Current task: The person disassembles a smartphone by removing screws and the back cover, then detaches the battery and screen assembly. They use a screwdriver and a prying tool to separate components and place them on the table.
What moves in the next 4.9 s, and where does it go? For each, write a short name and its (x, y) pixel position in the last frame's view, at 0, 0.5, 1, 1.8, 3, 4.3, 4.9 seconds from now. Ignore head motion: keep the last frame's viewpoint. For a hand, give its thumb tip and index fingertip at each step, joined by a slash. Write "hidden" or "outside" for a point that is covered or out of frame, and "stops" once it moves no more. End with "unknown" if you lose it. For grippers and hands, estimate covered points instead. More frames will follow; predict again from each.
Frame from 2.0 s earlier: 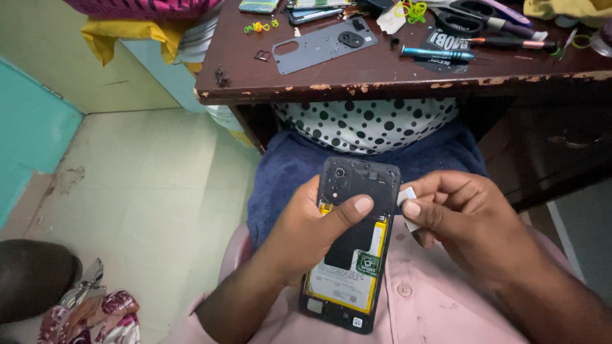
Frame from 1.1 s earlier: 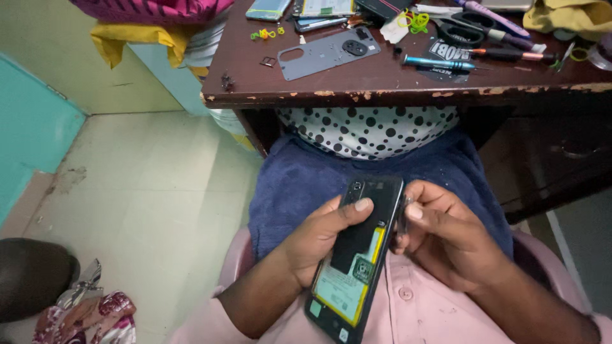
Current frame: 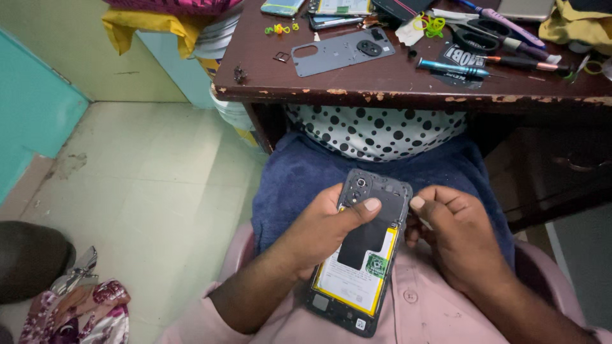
smartphone body with yellow-edged battery: (361, 252) (356, 248) (359, 253) (345, 242) (346, 196) (389, 215) (390, 221)
black phone midframe: (361, 252) (356, 248) (359, 253) (345, 242) (346, 196) (389, 215) (390, 221)
small flat metal prying tool: hidden hidden hidden hidden (420, 192) (445, 204) (445, 225)
SIM card tray: hidden (404, 202) (410, 206) (414, 200) (356, 48) stops
left hand: (375, 204)/(384, 201) (369, 197)/(377, 195) (373, 205)/(381, 200) (357, 193)/(365, 193) (335, 143)/(356, 167) (395, 230)/(400, 209) (395, 238)/(397, 221)
right hand: (415, 200)/(408, 211) (429, 200)/(418, 196) (415, 210)/(404, 199) (430, 201)/(413, 187) (423, 192)/(430, 154) (461, 215)/(455, 199) (455, 235)/(470, 231)

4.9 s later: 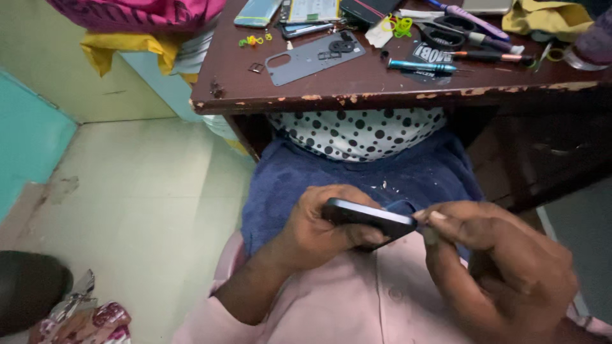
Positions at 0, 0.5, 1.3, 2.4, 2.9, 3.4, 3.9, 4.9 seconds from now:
smartphone body with yellow-edged battery: (370, 223) (370, 228) (385, 245) (365, 219) (367, 223) (371, 224) (373, 228) (356, 218)
black phone midframe: (370, 223) (370, 228) (385, 245) (365, 215) (366, 219) (371, 222) (373, 226) (356, 214)
small flat metal prying tool: (422, 223) (417, 227) hidden (462, 182) (427, 203) (421, 202) (429, 204) (403, 203)
left hand: (376, 239)/(377, 222) (374, 244)/(379, 229) (382, 248)/(400, 246) (380, 232)/(389, 200) (377, 237)/(389, 203) (388, 238)/(390, 202) (389, 247)/(394, 206) (369, 221)/(366, 208)
right hand: (432, 231)/(445, 226) (430, 235)/(429, 229) (421, 188)/(411, 191) (460, 190)/(463, 179) (440, 208)/(435, 194) (421, 216)/(430, 197) (440, 212)/(437, 200) (410, 216)/(413, 205)

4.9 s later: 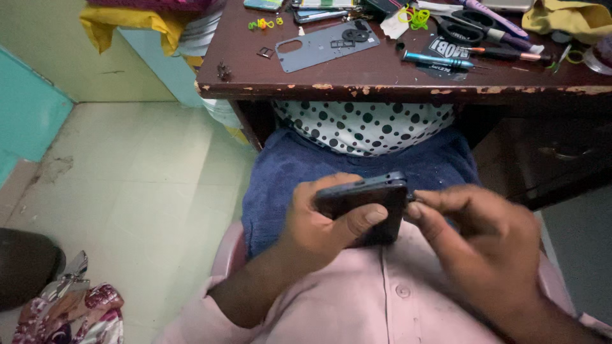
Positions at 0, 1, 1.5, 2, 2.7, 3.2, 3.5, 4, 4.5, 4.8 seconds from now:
smartphone body with yellow-edged battery: (363, 210) (333, 186) (340, 194) (347, 192) (375, 224) (379, 217) (381, 219) (376, 226) (379, 218) (392, 166)
black phone midframe: (363, 206) (335, 184) (342, 192) (347, 192) (375, 222) (379, 216) (381, 218) (375, 225) (379, 218) (392, 166)
small flat metal prying tool: (411, 198) (389, 204) (386, 206) (394, 210) (409, 217) (409, 213) (410, 213) (431, 194) (451, 200) (465, 203)
left hand: (378, 215)/(374, 201) (321, 161)/(327, 143) (335, 169)/(339, 162) (348, 175)/(351, 156) (370, 245)/(381, 217) (377, 237)/(382, 211) (375, 241)/(382, 215) (365, 243)/(381, 223) (368, 232)/(369, 195) (342, 172)/(340, 158)
right hand: (418, 211)/(421, 201) (393, 216)/(403, 208) (392, 218)/(399, 210) (400, 214)/(394, 214) (418, 225)/(423, 206) (408, 223)/(420, 221) (417, 227)/(423, 213) (441, 208)/(435, 190) (393, 230)/(400, 215) (433, 198)/(444, 199)

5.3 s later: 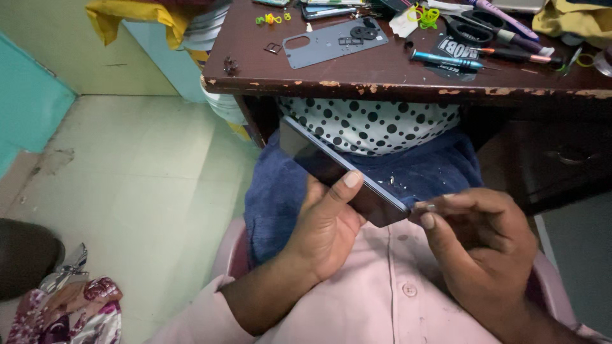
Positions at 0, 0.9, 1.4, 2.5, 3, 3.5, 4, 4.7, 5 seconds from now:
smartphone body with yellow-edged battery: (346, 174) (335, 174) (332, 172) (331, 175) (332, 173) (346, 176) (343, 178) (345, 185) (347, 185)
black phone midframe: (348, 170) (338, 171) (335, 169) (334, 172) (334, 171) (348, 174) (346, 175) (350, 183) (352, 183)
small flat metal prying tool: (421, 207) (417, 210) (410, 202) (406, 204) (411, 207) (422, 215) (410, 209) (412, 209) (404, 215)
left hand: (355, 180)/(340, 142) (362, 187)/(324, 138) (367, 187)/(321, 145) (365, 190)/(320, 148) (349, 189)/(315, 143) (368, 195)/(345, 156) (375, 202)/(338, 156) (371, 203)/(341, 156) (369, 203)/(343, 158)
right hand: (432, 221)/(444, 204) (414, 221)/(428, 215) (407, 213)/(421, 211) (408, 213)/(413, 209) (413, 214)/(424, 206) (418, 219)/(431, 221) (412, 217)/(424, 216) (423, 218)/(419, 204) (419, 217)/(407, 208)

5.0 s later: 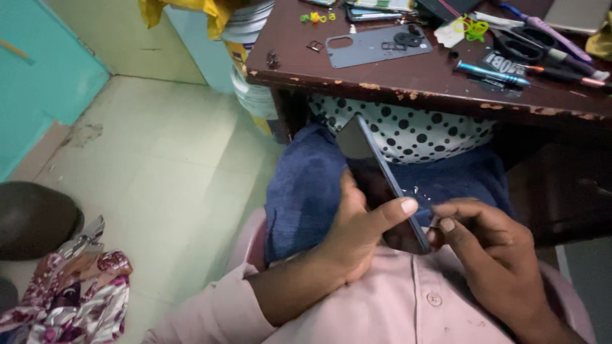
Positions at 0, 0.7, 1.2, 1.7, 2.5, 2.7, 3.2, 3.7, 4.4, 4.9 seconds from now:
smartphone body with yellow-edged battery: (382, 185) (385, 190) (387, 192) (397, 195) (405, 197) (406, 197) (394, 196) (361, 193) (365, 196) (371, 197)
black phone midframe: (387, 183) (388, 189) (392, 191) (401, 195) (424, 199) (425, 200) (416, 198) (377, 188) (384, 193) (390, 196)
small flat metal prying tool: (435, 223) (440, 256) (441, 255) (442, 167) hidden hidden hidden hidden hidden hidden
left hand: (407, 205)/(378, 158) (411, 209)/(377, 159) (416, 224)/(383, 167) (429, 244)/(392, 165) (434, 249)/(399, 164) (433, 248)/(403, 169) (422, 238)/(396, 169) (356, 185)/(393, 159) (369, 198)/(397, 169) (387, 206)/(401, 186)
right hand: (450, 226)/(438, 216) (440, 265)/(417, 214) (430, 261)/(416, 207) (434, 208)/(421, 139) (437, 195)/(429, 141) (462, 176)/(448, 144) (487, 220)/(485, 213) (480, 237)/(480, 228) (398, 51)/(393, 32) (386, 166)/(379, 141)

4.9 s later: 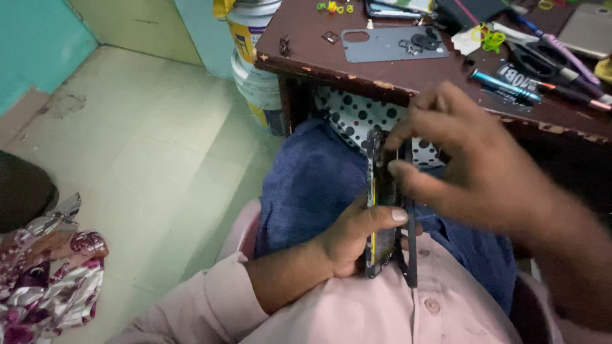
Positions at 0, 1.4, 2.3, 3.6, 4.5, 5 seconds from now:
smartphone body with yellow-edged battery: (381, 203) (359, 192) (378, 198) (375, 197) (396, 206) (403, 210)
black phone midframe: (409, 205) (393, 181) (437, 50) (408, 52) stops
left hand: (399, 214)/(412, 195) (387, 193)/(383, 180) (374, 208)/(407, 161) (347, 164)/(411, 171) (365, 176)/(421, 198) (379, 183)/(429, 203)
right hand: (406, 173)/(401, 146) (446, 172)/(423, 143) (527, 56)/(529, 55) (523, 71)/(520, 75) (441, 193)/(442, 189) (439, 198)/(445, 196)

